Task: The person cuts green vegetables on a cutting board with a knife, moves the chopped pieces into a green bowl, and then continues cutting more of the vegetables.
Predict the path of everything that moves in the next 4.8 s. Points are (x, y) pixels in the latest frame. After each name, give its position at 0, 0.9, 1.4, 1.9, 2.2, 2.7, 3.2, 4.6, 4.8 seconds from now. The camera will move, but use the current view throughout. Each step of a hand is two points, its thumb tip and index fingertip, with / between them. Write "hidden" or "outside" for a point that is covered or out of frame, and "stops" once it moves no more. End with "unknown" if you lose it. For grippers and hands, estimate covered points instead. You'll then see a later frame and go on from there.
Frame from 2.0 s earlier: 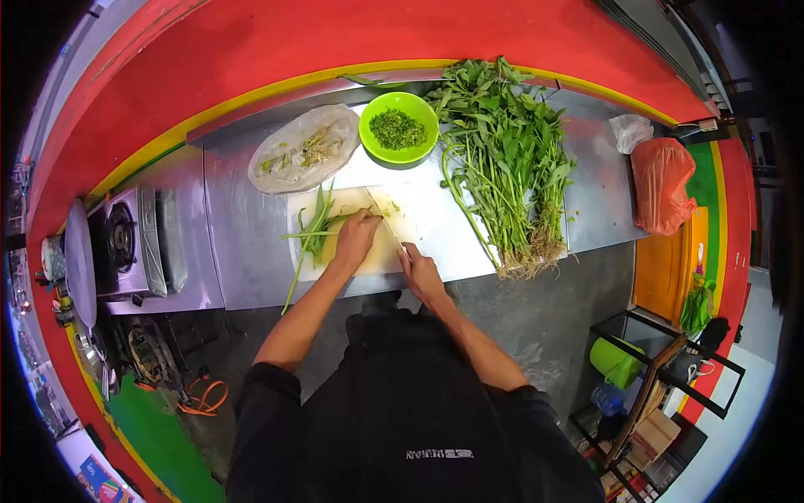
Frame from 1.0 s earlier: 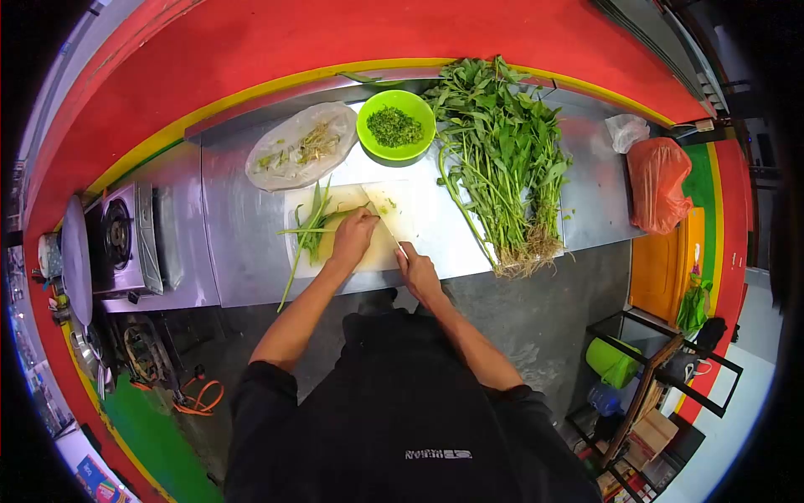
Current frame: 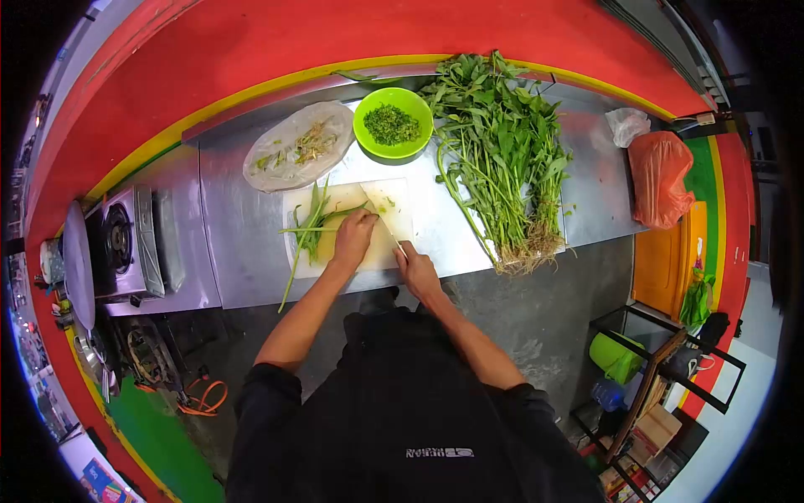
kitchen knife: (384, 224) (388, 228) (387, 230) (388, 233) (393, 237) (391, 236) stops
right hand: (396, 247)/(400, 242) (401, 253)/(409, 265) (400, 253)/(408, 266) (398, 255)/(408, 266) (402, 263)/(411, 274) (401, 256)/(410, 270) (399, 257)/(409, 269) (393, 255)/(403, 268) (393, 256)/(402, 268)

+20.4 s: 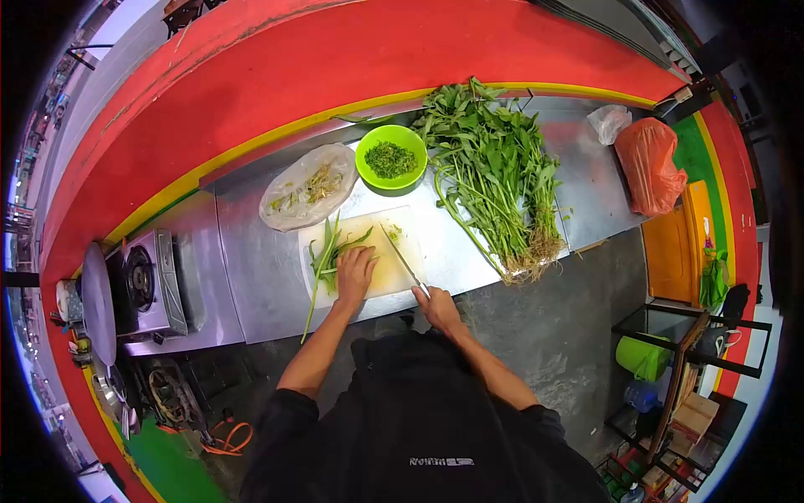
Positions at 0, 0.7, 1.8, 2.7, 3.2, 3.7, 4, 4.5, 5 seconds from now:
green water spinach stem: (338, 268) (339, 268) (340, 264) (366, 257) stops

